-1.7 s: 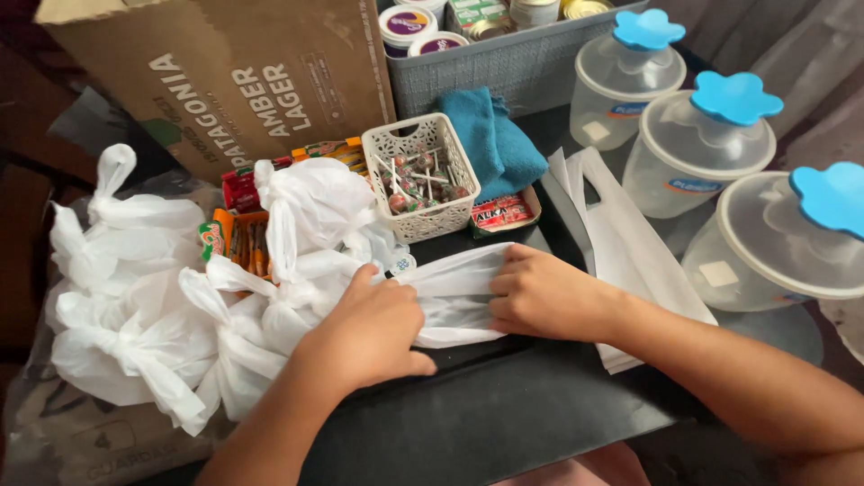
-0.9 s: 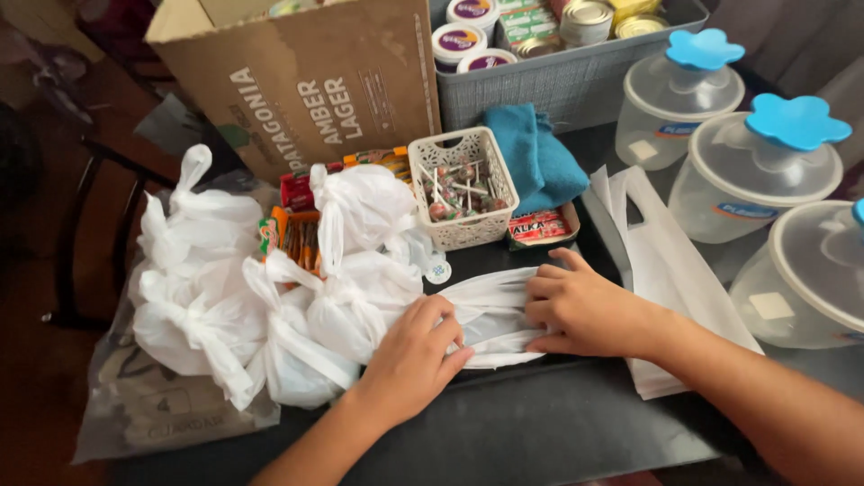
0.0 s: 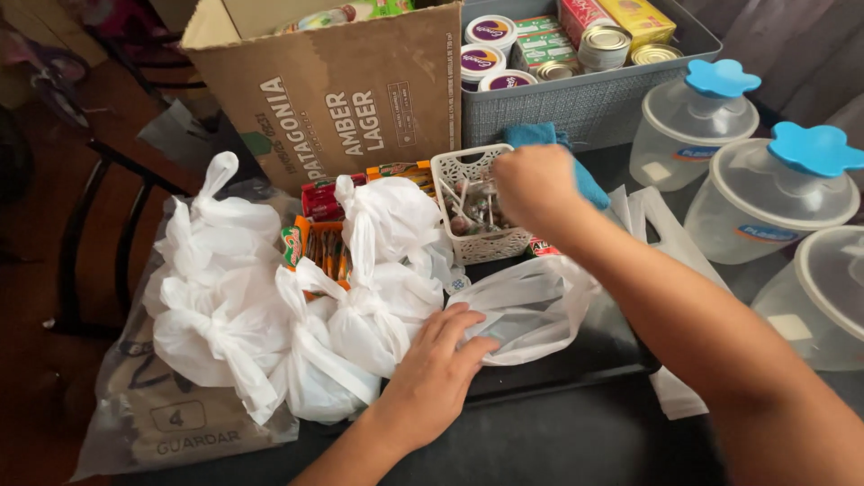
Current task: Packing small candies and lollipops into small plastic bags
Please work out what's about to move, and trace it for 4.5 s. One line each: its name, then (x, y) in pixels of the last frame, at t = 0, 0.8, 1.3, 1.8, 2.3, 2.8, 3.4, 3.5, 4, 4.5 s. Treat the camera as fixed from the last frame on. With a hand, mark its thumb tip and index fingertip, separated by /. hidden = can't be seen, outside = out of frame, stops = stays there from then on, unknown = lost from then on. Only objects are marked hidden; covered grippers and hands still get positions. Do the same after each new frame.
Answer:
dark-wrapped lollipop: hidden hidden (475, 150) (541, 302) (536, 300) (536, 300) (536, 300) (536, 300) (536, 300) hidden
red and green wrapped lollipop: hidden hidden hidden hidden hidden (483, 208) (530, 344) stops
left hand: (476, 357)/(492, 345) (478, 352)/(488, 353) (476, 354)/(489, 356) (478, 359)/(489, 358) (480, 359)/(493, 359) stops
right hand: (526, 184)/(519, 197) (475, 204)/(481, 201) (477, 186)/(483, 176) (553, 294)/(549, 294) (463, 226)/(479, 221) (487, 193)/(495, 200) (496, 210)/(499, 211) (486, 217)/(490, 209) (503, 193)/(499, 194) (503, 237)/(502, 244)

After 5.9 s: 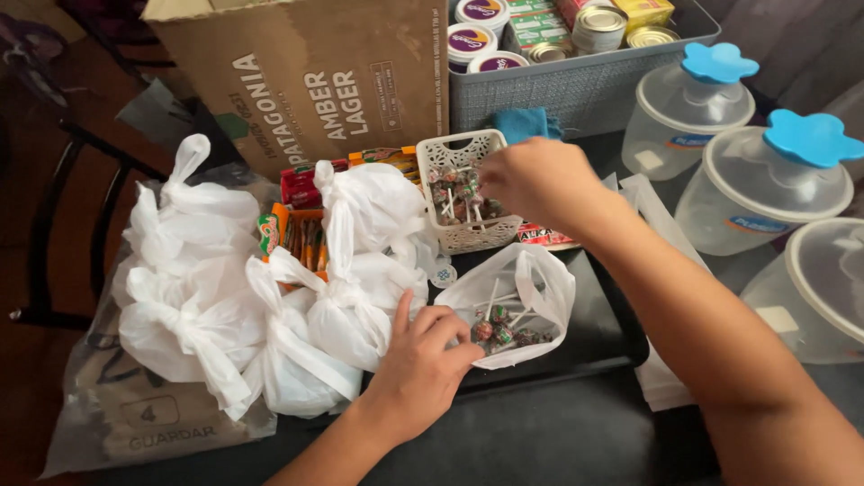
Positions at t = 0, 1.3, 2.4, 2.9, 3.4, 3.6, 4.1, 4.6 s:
small white plastic bag: (508, 306) (508, 306) (505, 315) (507, 305) (502, 330) (512, 295) (510, 308) (507, 306)
right hand: (490, 190)/(485, 194) (503, 181)/(504, 192) (519, 252)/(518, 260) (483, 167)/(469, 169) (482, 323)/(481, 317) (485, 341)/(487, 333) (481, 202)/(474, 208) (471, 181)/(474, 173)

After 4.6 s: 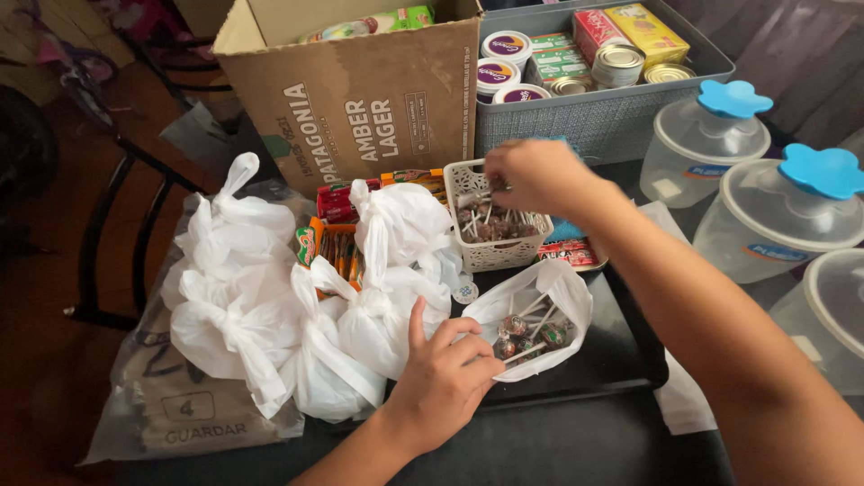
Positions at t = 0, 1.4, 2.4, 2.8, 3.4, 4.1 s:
right hand: (495, 202)/(498, 195) (490, 208)/(488, 206) (494, 194)/(485, 194) (521, 326)/(499, 316) (509, 195)/(496, 198) (534, 222)/(527, 230)

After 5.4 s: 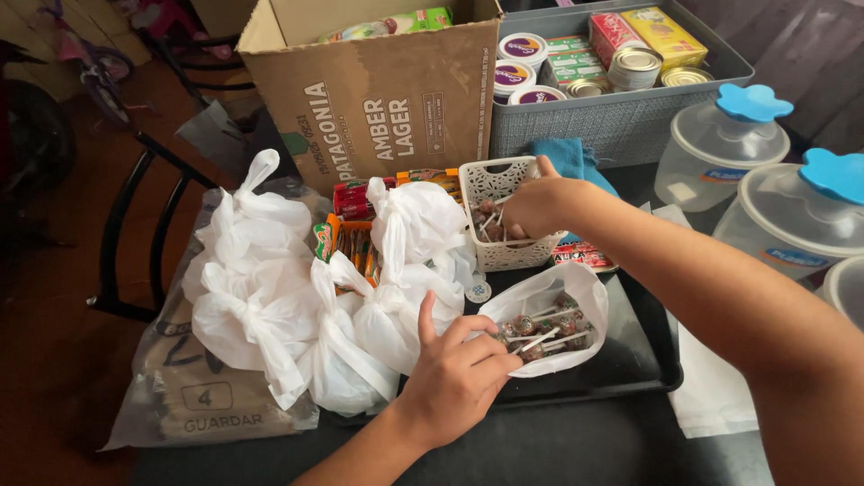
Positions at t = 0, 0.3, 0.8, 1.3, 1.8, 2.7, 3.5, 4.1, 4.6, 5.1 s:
small white plastic bag: (545, 320) (543, 320) (544, 320) (544, 327) (545, 319) (582, 306) (549, 343) (532, 323) (530, 313) (526, 323)
left hand: (507, 362)/(516, 368) (505, 364)/(516, 366) (505, 364)/(514, 368) (505, 361)/(513, 358) (476, 351)/(500, 340) (503, 297)/(462, 326) (517, 283)/(529, 280) (532, 277)/(541, 289) (532, 254)/(541, 258) (504, 302)/(470, 312)
right hand: (543, 219)/(537, 230) (536, 219)/(539, 230) (547, 198)/(533, 207) (566, 304)/(547, 309) (603, 303)/(594, 259) (685, 254)/(690, 249) (544, 251)/(544, 256) (540, 279)/(539, 245) (566, 259)/(564, 265) (575, 295)/(578, 302)

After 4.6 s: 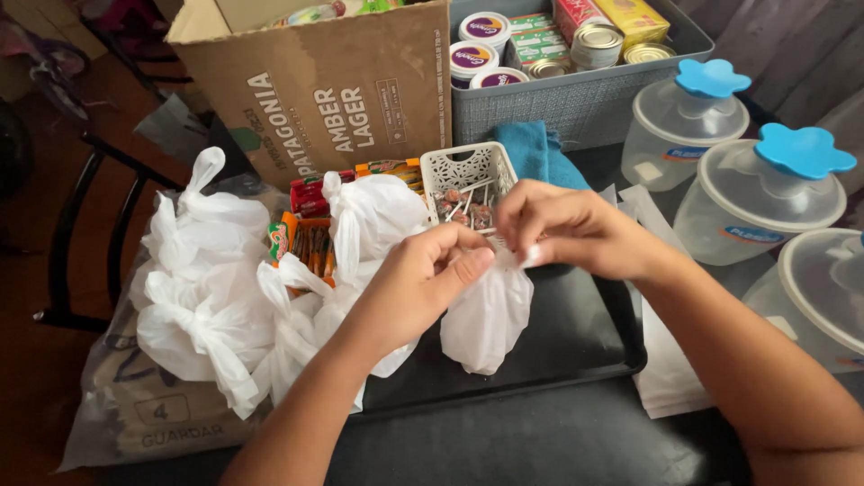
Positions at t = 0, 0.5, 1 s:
left hand: (485, 251)/(497, 253) (464, 299)/(432, 310) (491, 288)/(474, 291)
right hand: (519, 254)/(518, 260) (536, 288)/(539, 295) (544, 278)/(531, 279)

